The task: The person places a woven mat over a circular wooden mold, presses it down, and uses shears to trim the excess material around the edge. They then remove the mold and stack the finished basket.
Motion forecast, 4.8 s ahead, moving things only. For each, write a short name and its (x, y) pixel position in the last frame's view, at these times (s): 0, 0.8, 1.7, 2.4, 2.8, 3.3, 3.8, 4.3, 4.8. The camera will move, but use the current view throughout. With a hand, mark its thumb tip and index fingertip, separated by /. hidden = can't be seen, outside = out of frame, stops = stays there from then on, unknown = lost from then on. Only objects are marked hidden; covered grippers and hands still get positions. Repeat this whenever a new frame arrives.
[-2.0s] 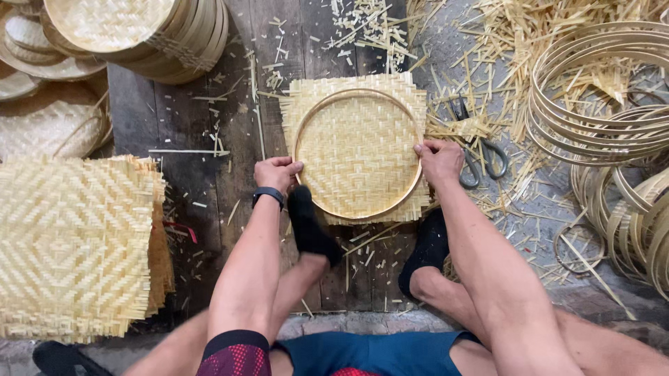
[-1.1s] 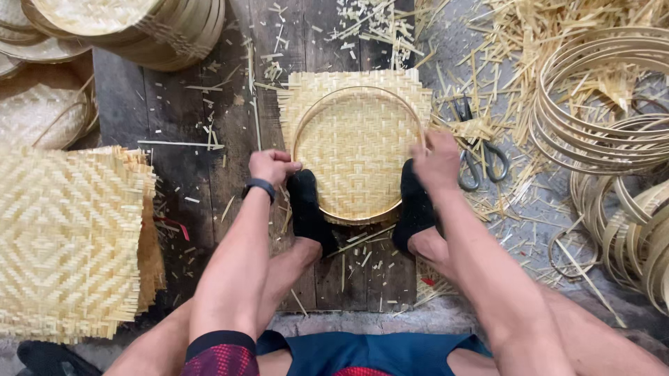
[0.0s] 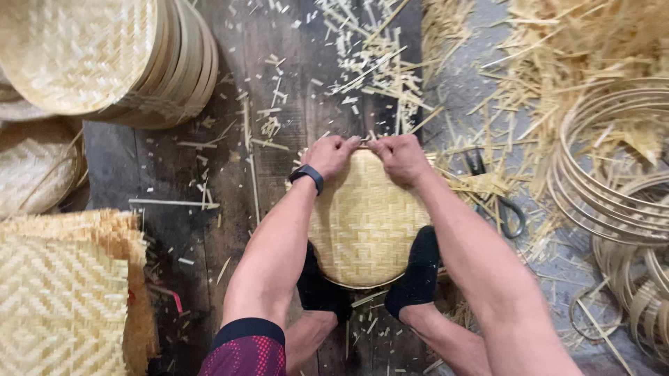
bamboo hoop: (366, 217) (365, 215) (364, 214) (353, 210) (361, 210) hidden hidden hidden hidden
woven bamboo mat: (366, 217) (364, 214) (363, 210) (353, 208) (361, 210) (371, 231) (372, 238) (366, 241) (358, 229)
round wooden mold: hidden hidden hidden hidden hidden (370, 227) (369, 233) (365, 237) (356, 228)
metal shears: (487, 195) (487, 195) (487, 195) (487, 195) (487, 195) (487, 195) (487, 195) (475, 200) (482, 252)
left hand: (356, 139)/(345, 152) (331, 145)/(319, 156) (298, 157)/(298, 170) (265, 187)/(269, 190) (263, 192)/(281, 196) (303, 203)/(300, 197) (345, 239)/(316, 207) (396, 233)/(356, 200) (391, 241)/(382, 205)
right hand: (371, 143)/(374, 148) (401, 150)/(404, 176) (542, 187)/(554, 204) (446, 231)/(450, 223) (449, 200)/(424, 204) (436, 212)/(439, 206) (385, 237)/(403, 199) (469, 219)/(495, 205) (460, 254)/(458, 253)

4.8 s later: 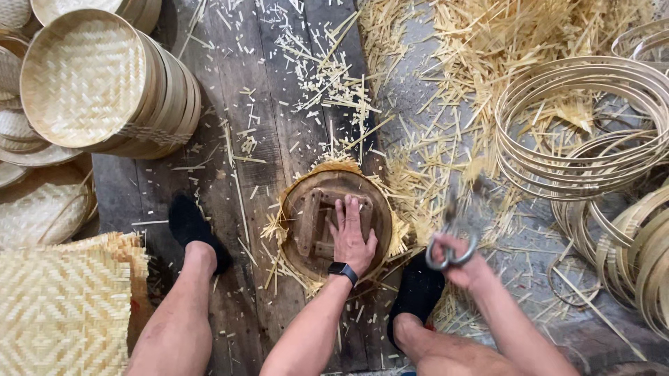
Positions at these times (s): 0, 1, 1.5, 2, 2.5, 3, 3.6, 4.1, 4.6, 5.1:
woven bamboo mat: (337, 223) (337, 223) (334, 224) (332, 229) (333, 230) (334, 229) (335, 231) (332, 235) stops
metal shears: (453, 230) (404, 214) (400, 203) (406, 204) (408, 207) (411, 208) (410, 204) (403, 207) (396, 203) (393, 202)
left hand: (372, 232)/(355, 199) (366, 248)/(365, 207) (360, 253)/(364, 213) (354, 260)/(362, 226) (372, 250)/(345, 214) (361, 268)/(351, 223) (343, 283)/(354, 237) (368, 242)/(329, 208) (362, 257)/(345, 211) (352, 272)/(354, 223)
right hand: (437, 237)/(437, 237) (411, 223)/(429, 213) (407, 205)/(422, 200) (412, 212)/(425, 208) (410, 210)/(428, 214) (418, 213)/(435, 221) (408, 209)/(426, 196) (405, 210)/(424, 204) (400, 208)/(423, 207) (398, 209)/(413, 198)

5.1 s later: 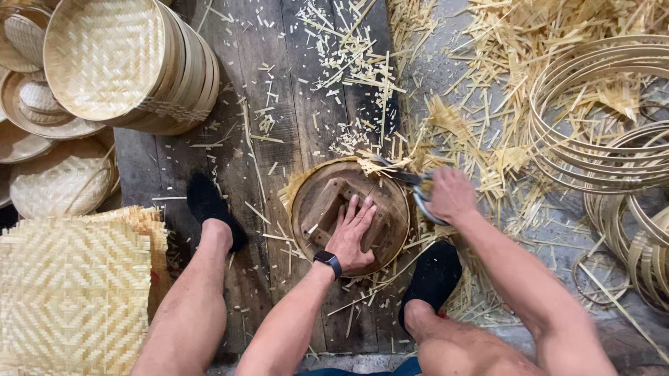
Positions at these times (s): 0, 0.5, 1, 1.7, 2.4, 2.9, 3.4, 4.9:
metal shears: (415, 184) (406, 186) (402, 183) (420, 187) (410, 189) (404, 183) (488, 152) (488, 177)
left hand: (369, 254)/(373, 205) (388, 219)/(345, 196) (385, 238)/(356, 197) (362, 262)/(364, 213) (390, 228)/(346, 194) (394, 234)/(356, 192) (391, 245)/(366, 196) (306, 188)/(300, 192)
right hand: (419, 191)/(436, 181) (410, 192)/(433, 173) (425, 190)/(434, 170) (446, 187)/(445, 187) (444, 203)/(442, 188) (433, 195)/(439, 177) (475, 162)/(485, 176) (407, 228)/(412, 226)

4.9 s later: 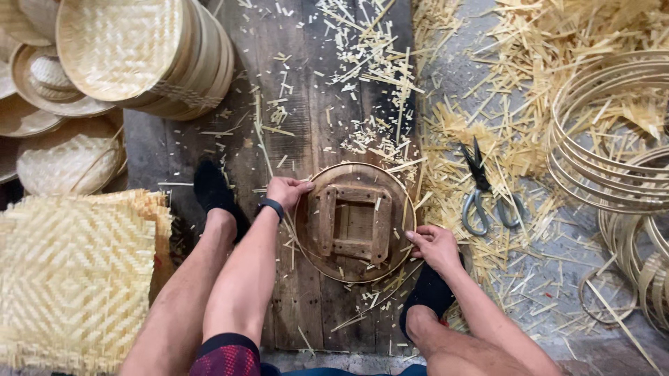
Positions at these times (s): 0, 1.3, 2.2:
bamboo hoop: (353, 222) (356, 202) (438, 180)
woven bamboo mat: (353, 222) (356, 202) (436, 170)
round wooden mold: (354, 222) (358, 199) (448, 198)
left hand: (311, 185)/(303, 188) (326, 222)/(316, 220) (422, 174)/(400, 138)
right hand: (409, 233)/(413, 232) (408, 201)/(420, 186) (420, 186)/(406, 177)

